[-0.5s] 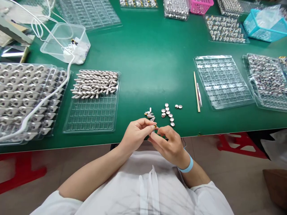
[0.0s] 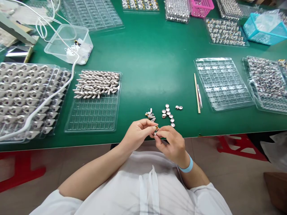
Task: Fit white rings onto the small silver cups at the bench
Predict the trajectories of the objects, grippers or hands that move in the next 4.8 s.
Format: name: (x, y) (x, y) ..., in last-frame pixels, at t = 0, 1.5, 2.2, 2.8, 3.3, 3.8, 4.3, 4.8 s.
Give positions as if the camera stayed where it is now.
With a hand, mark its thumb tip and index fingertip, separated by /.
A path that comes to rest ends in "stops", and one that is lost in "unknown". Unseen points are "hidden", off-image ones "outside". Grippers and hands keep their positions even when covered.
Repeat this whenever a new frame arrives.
small silver cup with round cap: (156, 130) (156, 130) (154, 131) (154, 131) (153, 134) (154, 137) (156, 135) (159, 131)
left hand: (157, 128)/(157, 127) (157, 134)/(158, 133) (156, 135)/(156, 135) (154, 134)/(155, 135) (157, 137)/(157, 138) (156, 138)/(153, 143) (158, 134)/(155, 138) (154, 134)/(161, 131)
right hand: (158, 136)/(155, 136) (161, 129)/(159, 129) (159, 134)/(156, 131) (157, 134)/(155, 131) (160, 137)/(154, 131) (156, 143)/(152, 135) (157, 137)/(155, 134) (159, 133)/(156, 130)

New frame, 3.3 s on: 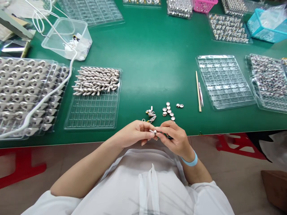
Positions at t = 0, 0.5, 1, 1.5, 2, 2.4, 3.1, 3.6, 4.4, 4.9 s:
small silver cup with round cap: (154, 132) (154, 135) (157, 133) (159, 129) (157, 130) stops
left hand: (157, 135)/(157, 136) (156, 136)/(153, 141) (158, 132)/(155, 136) (155, 132)/(162, 129) (152, 132)/(159, 132) stops
right hand: (160, 135)/(155, 129) (157, 141)/(152, 133) (157, 135)/(155, 132) (159, 131)/(157, 128) (160, 134)/(157, 127) (160, 134)/(158, 127) stops

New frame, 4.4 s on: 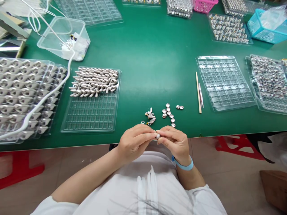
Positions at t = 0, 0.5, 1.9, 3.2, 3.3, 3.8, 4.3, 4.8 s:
small silver cup with round cap: (157, 136) (157, 135) (158, 133) (158, 133) (157, 133) (157, 132) (93, 96) hidden
left hand: (152, 136)/(159, 137) (151, 136)/(158, 136) (154, 137)/(161, 134) (153, 137)/(159, 140) (153, 137)/(159, 141) (153, 135)/(158, 134) (92, 98)/(92, 94) (100, 96)/(99, 99)
right hand: (159, 140)/(158, 132) (159, 139)/(157, 132) (158, 137)/(153, 130) (160, 139)/(155, 129) (160, 139)/(155, 129) (159, 137)/(154, 125) (169, 133)/(165, 125) (170, 132)/(166, 125)

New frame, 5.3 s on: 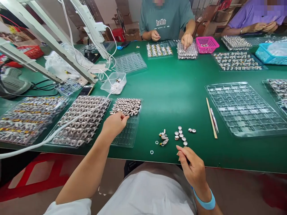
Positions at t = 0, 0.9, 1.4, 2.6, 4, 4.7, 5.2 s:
small silver cup with gold tab: (164, 137) (164, 137) (174, 148) (171, 154) (168, 166) stops
left hand: (128, 117)/(124, 121) (162, 137)/(164, 138) (171, 156)/(173, 149) (168, 155)/(172, 155) (167, 162)/(166, 166) stops
right hand: (182, 154)/(177, 147) (166, 140)/(164, 137) (176, 152)/(175, 147) (175, 156)/(173, 156) (170, 167)/(171, 168) stops

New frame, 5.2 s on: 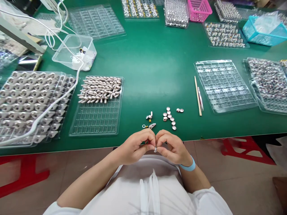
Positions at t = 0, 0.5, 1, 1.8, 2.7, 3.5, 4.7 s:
small silver cup with gold tab: (156, 149) (154, 150) (154, 151) (153, 146) (151, 150) (151, 150) (160, 139)
left hand: (155, 144)/(153, 149) (154, 144)/(153, 148) (154, 147)/(153, 150) (148, 143)/(149, 148) (150, 145)/(152, 150) (150, 144)/(151, 150) (138, 130)/(140, 133)
right hand: (158, 149)/(159, 150) (157, 150)/(158, 151) (157, 152)/(157, 152) (157, 150)/(157, 150) (156, 150)/(154, 152) (154, 151)/(153, 152) (163, 141)/(163, 142)

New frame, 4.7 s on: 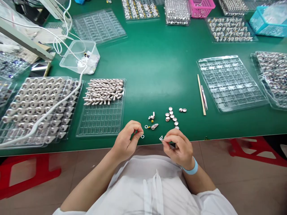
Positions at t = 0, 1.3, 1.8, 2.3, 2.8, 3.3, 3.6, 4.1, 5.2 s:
small silver cup with gold tab: (162, 139) (161, 138) (160, 143) (158, 152) (157, 152) (156, 153) (156, 153) (156, 151) (177, 143)
small white ring: (143, 136) (159, 140) (159, 145) (157, 153) (156, 152) (156, 153) (156, 154) (155, 151) (176, 143)
left hand: (140, 131)/(142, 134) (155, 142)/(161, 141) (157, 142)/(158, 142) (157, 154)/(156, 153) (157, 150)/(155, 153) (157, 150)/(155, 153) (158, 151)/(155, 155) (154, 147)/(153, 151) (168, 114)/(168, 114)
right hand: (166, 141)/(165, 142) (161, 140)/(162, 136) (163, 145)/(162, 144) (161, 153)/(160, 153) (160, 153)/(159, 153) (160, 152)/(158, 154) (159, 154)/(158, 156) (160, 152)/(158, 154) (180, 142)/(181, 144)

